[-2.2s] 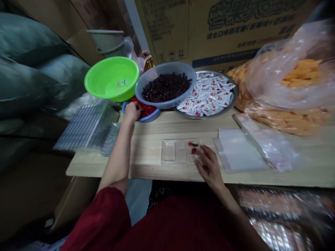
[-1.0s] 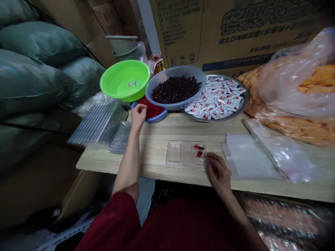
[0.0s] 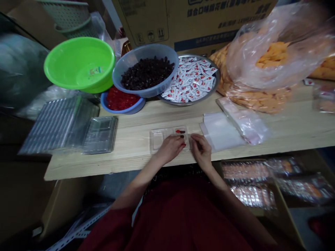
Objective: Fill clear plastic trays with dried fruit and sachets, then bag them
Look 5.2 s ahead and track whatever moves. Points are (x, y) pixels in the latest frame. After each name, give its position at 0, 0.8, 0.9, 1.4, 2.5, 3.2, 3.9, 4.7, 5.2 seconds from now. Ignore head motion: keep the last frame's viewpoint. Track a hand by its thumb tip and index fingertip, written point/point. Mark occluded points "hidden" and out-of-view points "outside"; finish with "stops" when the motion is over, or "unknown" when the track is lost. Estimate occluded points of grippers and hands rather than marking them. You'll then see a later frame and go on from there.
white and red sachet: hidden hidden hidden (168, 97) (167, 131) stops
white and red sachet: hidden hidden hidden (192, 89) (187, 132) (169, 142) stops
orange mango-shaped piece: hidden hidden hidden hidden hidden hidden hidden (312, 32) (163, 124)
left hand: (185, 145)/(186, 146) (173, 104)/(174, 104) (174, 99)/(175, 97) (171, 99)/(172, 99) (165, 132)/(166, 130) (168, 140)/(169, 140) (162, 142)/(164, 138) (164, 133)/(165, 131) (159, 122)/(160, 123)
right hand: (194, 141)/(190, 137) (189, 143)/(186, 144) (191, 142)/(188, 140) (188, 96)/(191, 96) (186, 130)/(187, 132) (188, 136)/(186, 133) (276, 36)/(277, 44) (296, 40)/(298, 33) (159, 130)/(158, 117)

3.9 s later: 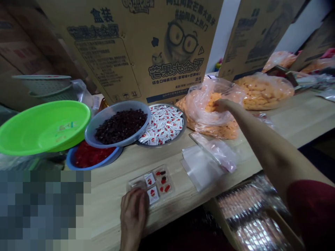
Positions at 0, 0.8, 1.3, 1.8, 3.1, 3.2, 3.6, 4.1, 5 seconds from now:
orange mango-shaped piece: hidden (227, 94) (142, 175) (139, 189) (139, 184) stops
orange mango-shaped piece: hidden hidden hidden hidden (218, 102) (220, 98) (147, 183) (132, 205) (131, 206)
left hand: (144, 197)/(146, 192) (144, 187)/(146, 183) (137, 175)/(139, 175) (140, 187)/(140, 179) (131, 194)/(133, 185) (130, 194)/(132, 185) (142, 182)/(138, 171) (130, 198)/(132, 194) (73, 201)/(73, 204)
right hand: (211, 94)/(214, 99) (221, 99)/(220, 95) (138, 184)/(136, 169) (149, 192)/(142, 189) (214, 104)/(214, 107) (222, 100)/(219, 102) (155, 182)/(155, 177) (145, 195)/(142, 191) (153, 200)/(146, 175)

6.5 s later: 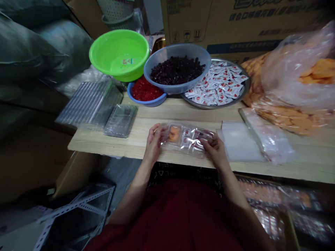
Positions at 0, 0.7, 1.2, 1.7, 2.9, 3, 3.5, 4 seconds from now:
clear plastic compartment tray: (186, 138) (184, 130) (185, 155) (191, 157) (196, 137) (201, 137) (207, 146) (208, 146)
red dried fruit pieces: hidden hidden hidden hidden (210, 139) (217, 138) (222, 151) (221, 153)
white and red sachet: (187, 132) (184, 125) (186, 150) (192, 151) (195, 131) (200, 130) (208, 140) (209, 141)
white and red sachet: (185, 142) (184, 134) (186, 161) (193, 164) (198, 142) (205, 142) (210, 153) (210, 153)
orange mango-shaped piece: (175, 130) (173, 125) (173, 149) (178, 151) (182, 136) (186, 135) (194, 145) (194, 141)
orange mango-shaped piece: (173, 137) (172, 131) (174, 158) (180, 162) (187, 145) (192, 144) (199, 154) (197, 151)
clear plastic tray lid: (187, 139) (184, 130) (185, 155) (191, 157) (196, 137) (201, 137) (208, 146) (208, 146)
clear plastic packaging bag: hidden hidden hidden hidden (235, 144) (232, 146) (213, 145) (213, 145)
left hand: (161, 130)/(161, 126) (167, 126)/(169, 122) (172, 156)/(169, 152) (184, 157)/(182, 152) (188, 141)/(186, 137) (193, 139)/(191, 136) (200, 150)/(197, 145) (201, 149)/(199, 146)
right hand: (201, 140)/(204, 130) (196, 124)/(199, 118) (197, 147)/(197, 141) (205, 146)/(201, 141) (229, 142)/(230, 150) (228, 145)/(229, 148) (229, 142)/(229, 142) (229, 133)/(231, 141)

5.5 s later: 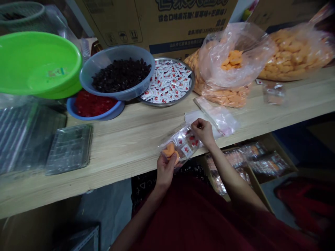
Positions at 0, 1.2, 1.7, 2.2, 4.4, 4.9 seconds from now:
clear plastic compartment tray: (181, 145) (184, 144) (188, 138) (188, 134) (258, 160) (254, 157)
red dried fruit pieces: (194, 141) hidden hidden (203, 133) hidden hidden
white and red sachet: (180, 140) (183, 139) (188, 133) (187, 129) hidden hidden
white and red sachet: (186, 150) (189, 148) (191, 143) (193, 138) hidden hidden
orange mango-shaped piece: (169, 149) (172, 144) (177, 139) (177, 135) hidden hidden
orange mango-shaped piece: (175, 158) (178, 154) (182, 147) hidden hidden hidden
clear plastic tray lid: (181, 145) (184, 144) (188, 138) (188, 134) (258, 160) (254, 157)
clear plastic packaging bag: (187, 140) (195, 137) (196, 133) (191, 133) (258, 160) (254, 157)
left hand: (178, 153)/(175, 150) (178, 147)/(177, 146) (181, 142)/(180, 140) (169, 139)/(175, 142) (211, 161)/(209, 158) (210, 160)/(208, 157)
right hand: (193, 126)/(194, 128) (190, 136)/(191, 139) (190, 142)/(188, 147) (177, 149)/(173, 149) (262, 161)/(262, 160) (258, 160)/(258, 159)

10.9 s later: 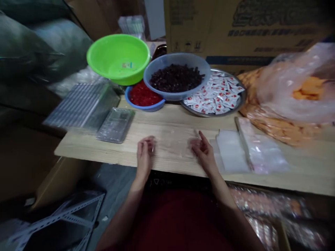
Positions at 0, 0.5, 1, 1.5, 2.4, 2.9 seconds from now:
dark dried fruit piece: hidden hidden hidden (167, 73) (192, 79) (195, 142)
left hand: (152, 143)/(155, 141) (148, 99)/(143, 96) (155, 78)/(154, 77) (168, 77)/(167, 73) (190, 78)/(192, 76) (195, 143)/(198, 144)
right hand: (192, 144)/(197, 131) (195, 151)/(202, 138) (200, 154)/(199, 145) (200, 161)/(197, 154) (195, 80)/(191, 73) (213, 142)/(209, 140)

